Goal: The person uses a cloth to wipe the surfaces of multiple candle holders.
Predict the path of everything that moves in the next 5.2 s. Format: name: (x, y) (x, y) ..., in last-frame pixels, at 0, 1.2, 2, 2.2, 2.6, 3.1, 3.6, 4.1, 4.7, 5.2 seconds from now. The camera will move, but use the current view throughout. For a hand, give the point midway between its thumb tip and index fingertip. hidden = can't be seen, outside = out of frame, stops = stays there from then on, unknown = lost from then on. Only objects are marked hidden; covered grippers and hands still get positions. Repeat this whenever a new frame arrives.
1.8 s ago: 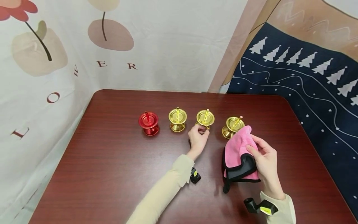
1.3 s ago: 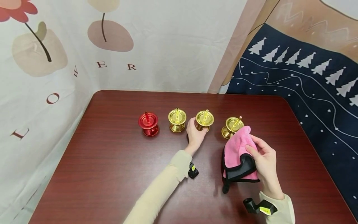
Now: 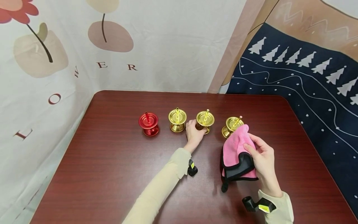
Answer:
pink cloth with black trim: (238, 155) (223, 144) (218, 136) (216, 135) (215, 136) (214, 136) (222, 135) (214, 137) (223, 138) (210, 137)
gold candle holder: (204, 121) (202, 126) (199, 127) (198, 126) (200, 126) (200, 126) (197, 123) (197, 125) (194, 121) (198, 119)
left hand: (199, 126) (195, 132) (193, 131) (192, 130) (191, 130) (191, 129) (187, 127) (188, 129) (185, 125) (189, 123)
right hand: (240, 140) (229, 129) (225, 121) (220, 123) (212, 126) (212, 122) (222, 122) (210, 124) (219, 125) (211, 125)

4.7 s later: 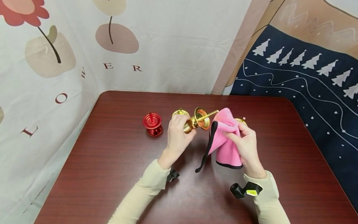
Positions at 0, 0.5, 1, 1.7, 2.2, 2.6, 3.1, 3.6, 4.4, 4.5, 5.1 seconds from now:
pink cloth with black trim: (225, 139) (213, 137) (216, 137) (213, 142) (212, 145) (212, 142) (217, 138) (214, 139) (216, 144) (217, 146) (206, 145)
right hand: (222, 126) (214, 126) (219, 124) (214, 128) (210, 129) (210, 131) (219, 125) (213, 126) (214, 126) (213, 129) (207, 127)

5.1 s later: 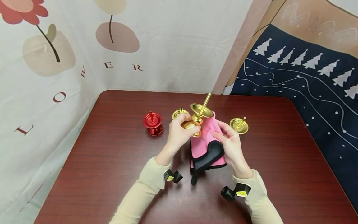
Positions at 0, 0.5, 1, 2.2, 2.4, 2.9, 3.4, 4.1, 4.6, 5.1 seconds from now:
pink cloth with black trim: (207, 145) (209, 145) (210, 143) (208, 142) (210, 144) (213, 137) (211, 138) (209, 141) (209, 145) (213, 139)
gold candle holder: (198, 118) (207, 116) (210, 114) (206, 110) (204, 109) (205, 111) (205, 109) (207, 112) (203, 110) (207, 115)
left hand: (191, 124) (198, 128) (197, 124) (192, 120) (190, 119) (192, 120) (190, 119) (190, 120) (191, 119) (195, 124)
right hand: (208, 127) (213, 125) (215, 122) (209, 124) (210, 125) (208, 126) (209, 125) (209, 124) (208, 126) (215, 124)

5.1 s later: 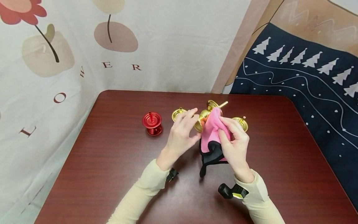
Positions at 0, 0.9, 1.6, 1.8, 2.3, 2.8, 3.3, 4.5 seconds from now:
pink cloth with black trim: (213, 138) (214, 137) (215, 136) (214, 137) (210, 149) (210, 146) (212, 144) (213, 142)
gold candle holder: (206, 114) (206, 117) (207, 116) (206, 115) (207, 114) (207, 112) (207, 113) (201, 120)
right hand: (214, 123) (214, 121) (216, 122) (212, 124) (209, 130) (209, 128) (213, 129) (211, 131)

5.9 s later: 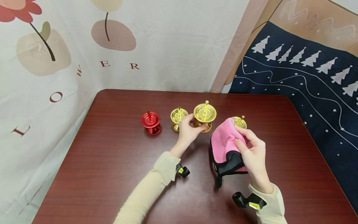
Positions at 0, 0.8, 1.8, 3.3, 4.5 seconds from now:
left hand: (199, 122) (204, 122) (204, 123) (196, 127) (173, 123)

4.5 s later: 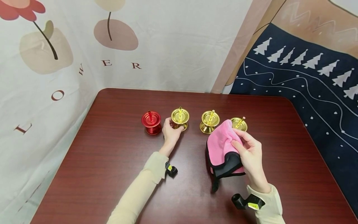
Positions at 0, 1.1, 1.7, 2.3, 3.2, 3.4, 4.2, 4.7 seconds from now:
pink cloth with black trim: (224, 151) (224, 148) (224, 148) (224, 149) (220, 145) (215, 143) (209, 134) (208, 131)
gold candle holder: (180, 119) (180, 119) (181, 119) (183, 122) (185, 125) (186, 125) (190, 127) (190, 125)
left hand: (174, 123) (174, 124) (175, 124) (177, 126) (179, 131) (180, 131) (184, 132) (184, 130)
right hand: (227, 136) (227, 133) (227, 133) (227, 133) (224, 130) (221, 127) (213, 118) (207, 120)

